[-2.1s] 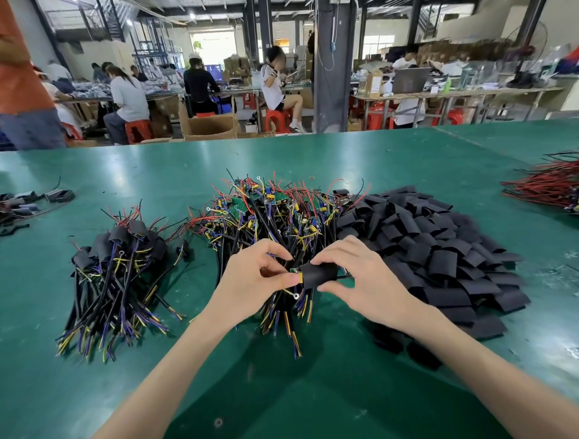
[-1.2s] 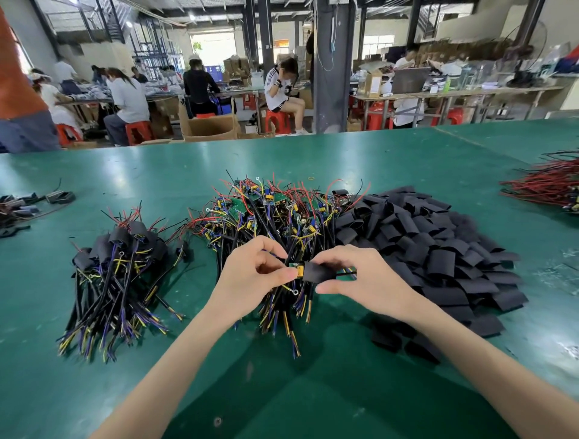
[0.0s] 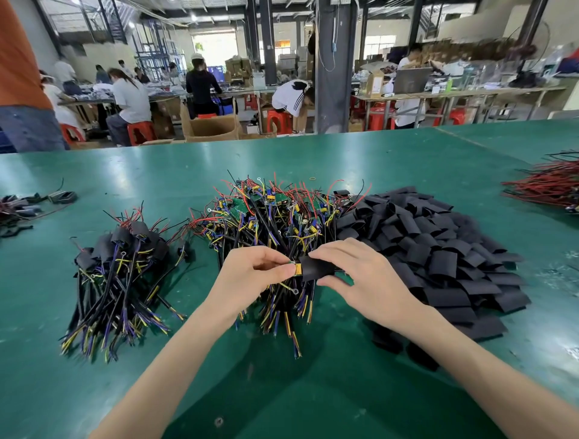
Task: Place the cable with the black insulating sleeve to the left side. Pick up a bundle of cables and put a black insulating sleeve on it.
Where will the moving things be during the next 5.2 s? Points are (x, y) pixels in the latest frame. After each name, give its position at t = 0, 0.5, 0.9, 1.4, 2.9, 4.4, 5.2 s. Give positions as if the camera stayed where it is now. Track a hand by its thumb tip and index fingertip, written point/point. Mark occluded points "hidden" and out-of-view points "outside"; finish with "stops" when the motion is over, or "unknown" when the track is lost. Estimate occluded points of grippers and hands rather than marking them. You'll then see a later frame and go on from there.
cable bundle with small circuit board: (295, 269) (297, 267) (291, 271) (292, 275) (137, 224) (149, 264) (149, 264)
black insulating sleeve: (317, 268) (320, 267) (315, 269) (314, 276) (142, 209) (153, 243) (153, 243)
cable bundle with small circuit board: hidden hidden hidden hidden hidden (257, 97) (259, 249)
black insulating sleeve: hidden hidden hidden hidden (386, 234) (361, 243) (349, 249)
left hand: (294, 269)/(292, 265) (294, 268)/(292, 262) (289, 268)/(293, 271) (292, 272)/(297, 276) (133, 225)/(124, 205) (262, 95)/(264, 83) (268, 248)/(274, 240)
right hand: (317, 281)/(312, 254) (316, 280)/(312, 254) (316, 279)/(310, 255) (312, 286)/(306, 261) (387, 244)/(394, 226) (352, 243)/(356, 215) (341, 264)/(343, 236)

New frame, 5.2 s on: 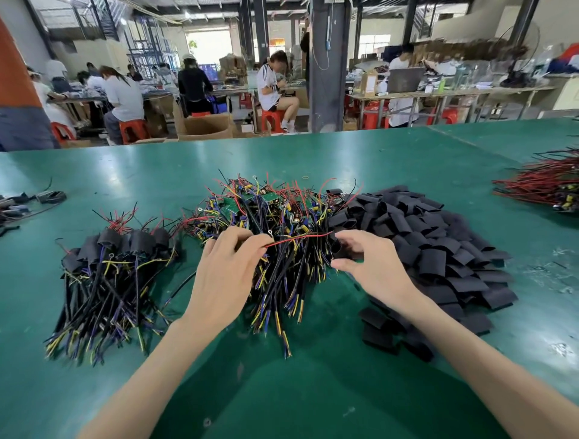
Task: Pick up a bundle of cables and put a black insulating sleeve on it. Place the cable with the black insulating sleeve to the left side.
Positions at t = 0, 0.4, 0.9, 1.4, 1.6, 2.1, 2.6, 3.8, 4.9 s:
cable bundle with small circuit board: (249, 248) (256, 251) (273, 263) (288, 265) (290, 270) (288, 272) (291, 275) (278, 270) hidden
black insulating sleeve: (340, 247) (346, 245) (330, 250) (313, 262) (314, 266) (314, 271) (313, 274) (302, 269) hidden
left hand: (258, 247)/(265, 239) (259, 250)/(266, 244) (266, 271)/(286, 238) (290, 274)/(290, 256) (290, 280)/(294, 263) (291, 278)/(295, 254) (297, 283)/(304, 255) (281, 269)/(286, 270) (154, 241)/(121, 235)
right hand: (332, 262)/(334, 234) (336, 258)/(338, 232) (325, 267)/(321, 238) (306, 275)/(301, 248) (304, 279)/(298, 251) (305, 284)/(300, 256) (307, 287)/(298, 262) (304, 279)/(320, 284) (365, 264)/(380, 251)

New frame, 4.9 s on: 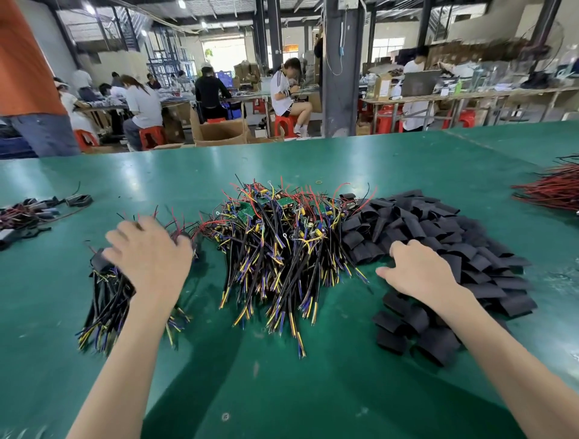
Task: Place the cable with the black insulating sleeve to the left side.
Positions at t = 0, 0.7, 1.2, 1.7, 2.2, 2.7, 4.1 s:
cable bundle with small circuit board: hidden (276, 212) (261, 169) (251, 217) (260, 248) (267, 256) (304, 263)
black insulating sleeve: hidden (386, 265) (385, 240) (376, 242) (359, 247) (363, 246) (334, 264)
left hand: (176, 243)/(146, 237) (275, 198)/(276, 195) (254, 164)/(239, 142) (265, 226)/(270, 210) (265, 249)/(277, 240) (265, 258)/(277, 247) (305, 268)/(313, 232)
right hand: (379, 268)/(394, 256) (386, 276)/(396, 266) (379, 240)/(381, 240) (367, 246)/(373, 231) (352, 262)/(348, 241) (352, 258)/(350, 235) (323, 277)/(317, 244)

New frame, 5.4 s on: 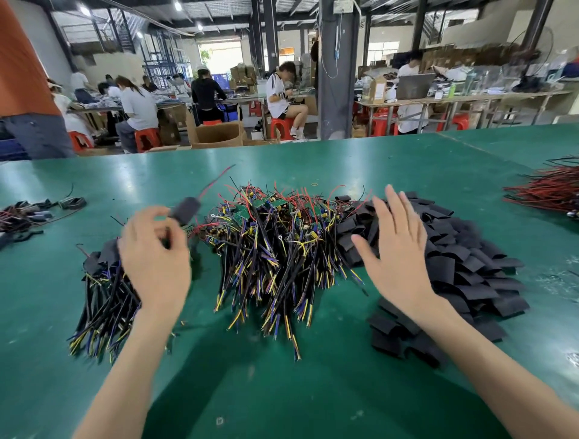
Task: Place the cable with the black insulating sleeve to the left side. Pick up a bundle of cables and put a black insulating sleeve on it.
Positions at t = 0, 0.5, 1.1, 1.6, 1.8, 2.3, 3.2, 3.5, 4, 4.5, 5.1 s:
cable bundle with small circuit board: hidden hidden hidden (256, 192) (260, 180) (237, 142) (268, 263) (266, 259) (263, 254) (273, 255) (296, 271)
black insulating sleeve: hidden hidden hidden (355, 262) (355, 262) (354, 264) (362, 268) (362, 252) (347, 252) (345, 254) (324, 271)
left hand: (169, 226)/(164, 215) (193, 241)/(177, 228) (273, 191)/(254, 198) (262, 191)/(257, 185) (267, 185)/(258, 170) (245, 119)/(242, 118) (277, 261)/(279, 260) (265, 261)/(272, 257) (262, 252)/(265, 246) (261, 266)/(279, 243) (304, 280)/(298, 262)
right hand: (356, 235)/(378, 200) (356, 269)/(346, 250) (353, 265)/(342, 249) (353, 266)/(350, 249) (352, 266)/(349, 250) (353, 269)/(344, 252) (357, 275)/(368, 269) (361, 261)/(359, 249) (343, 262)/(337, 244) (345, 264)/(339, 241) (325, 283)/(314, 259)

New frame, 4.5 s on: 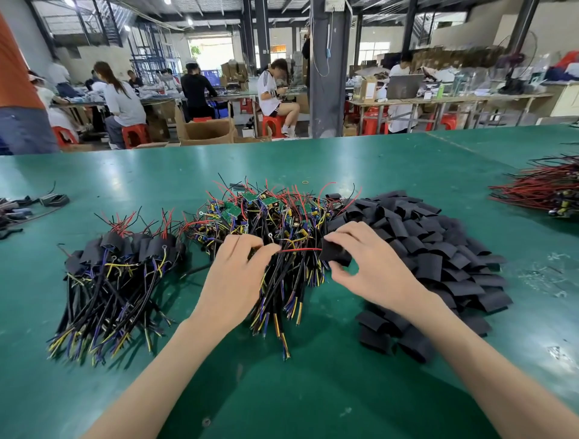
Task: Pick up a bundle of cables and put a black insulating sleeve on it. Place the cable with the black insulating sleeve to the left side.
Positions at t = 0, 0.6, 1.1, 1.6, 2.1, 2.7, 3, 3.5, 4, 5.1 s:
cable bundle with small circuit board: (262, 253) (285, 270) (288, 272) (291, 273) (294, 278) (290, 278) (287, 275) (287, 274) (192, 215) hidden
black insulating sleeve: (335, 252) (313, 269) (314, 274) (318, 276) (317, 282) (313, 282) (311, 282) (310, 279) (219, 204) hidden
left hand: (250, 264)/(268, 242) (293, 278)/(287, 260) (290, 284)/(289, 260) (292, 274)/(291, 268) (293, 280)/(292, 262) (292, 278)/(286, 264) (290, 279)/(288, 263) (290, 274)/(286, 263) (200, 212)/(195, 207) (233, 211)/(226, 213)
right hand: (335, 262)/(329, 239) (314, 281)/(303, 257) (311, 288)/(301, 263) (315, 284)/(301, 266) (316, 285)/(307, 280) (314, 271)/(297, 278) (311, 268)/(293, 271) (311, 263)/(325, 293) (322, 246)/(325, 224) (392, 250)/(388, 235)

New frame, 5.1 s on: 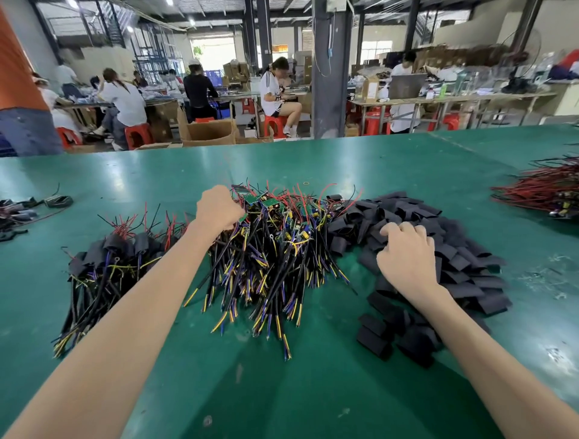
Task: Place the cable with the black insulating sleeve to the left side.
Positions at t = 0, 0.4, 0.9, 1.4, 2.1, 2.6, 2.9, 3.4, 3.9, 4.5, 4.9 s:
cable bundle with small circuit board: (231, 215) (223, 167) (250, 265) (250, 266) (250, 266) (257, 269) (256, 269) (278, 270) (284, 288) (277, 266) (287, 271)
black insulating sleeve: hidden hidden (346, 255) (339, 248) (337, 248) (342, 241) (341, 240) (305, 270) (329, 261) (334, 254) (319, 269)
left hand: (235, 212)/(227, 215) (218, 157)/(235, 161) (263, 260)/(263, 260) (261, 258)/(263, 256) (257, 256)/(261, 254) (263, 259)/(265, 259) (261, 261)/(263, 260) (284, 272)/(286, 273) (286, 290)/(278, 271) (267, 268)/(274, 265) (285, 275)/(285, 270)
right hand: (392, 251)/(388, 237) (356, 268)/(327, 242) (339, 259)/(341, 247) (330, 261)/(331, 238) (327, 261)/(328, 238) (328, 254)/(331, 230) (331, 252)/(331, 227) (302, 289)/(303, 267) (315, 269)/(319, 254) (322, 264)/(319, 241) (312, 279)/(303, 254)

